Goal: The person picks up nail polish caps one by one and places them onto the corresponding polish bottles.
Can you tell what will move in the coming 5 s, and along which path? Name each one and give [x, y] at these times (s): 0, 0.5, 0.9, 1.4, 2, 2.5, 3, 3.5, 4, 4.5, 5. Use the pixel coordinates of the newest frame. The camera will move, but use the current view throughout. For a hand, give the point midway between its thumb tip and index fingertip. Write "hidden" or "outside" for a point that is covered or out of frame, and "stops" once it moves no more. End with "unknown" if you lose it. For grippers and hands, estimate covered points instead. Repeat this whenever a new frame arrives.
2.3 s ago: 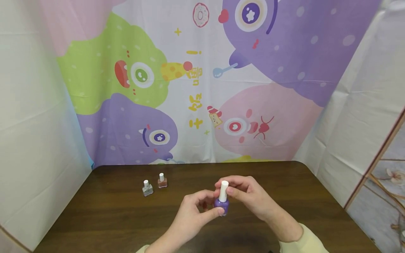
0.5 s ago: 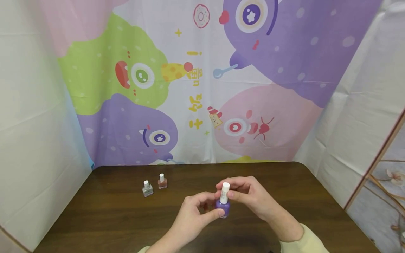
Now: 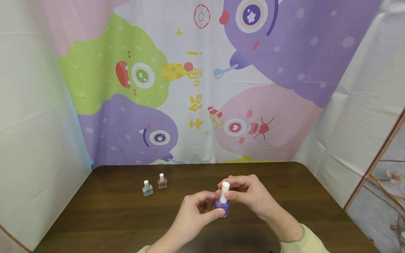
purple nail polish bottle with white cap: [223, 202] [223, 202] [223, 201] [224, 203] [223, 203] [222, 201] [221, 199] [220, 193] [221, 187] [226, 180] [230, 174]
left hand: [221, 201] [221, 201] [221, 201] [221, 201] [220, 201] [220, 200] [220, 197] [218, 193] [218, 187] [210, 184] [199, 186]
right hand: [219, 188] [219, 190] [218, 187] [220, 187] [219, 188] [218, 187] [216, 186] [218, 180] [219, 174] [224, 168] [228, 162]

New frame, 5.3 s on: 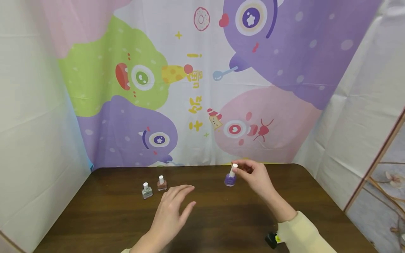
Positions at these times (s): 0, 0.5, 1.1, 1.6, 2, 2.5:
purple nail polish bottle with white cap: [232, 176] [233, 179] [237, 182] [240, 184] stops
left hand: [194, 191] [190, 197] [185, 205] stops
right hand: [229, 165] [232, 167] [234, 171] [237, 173] stops

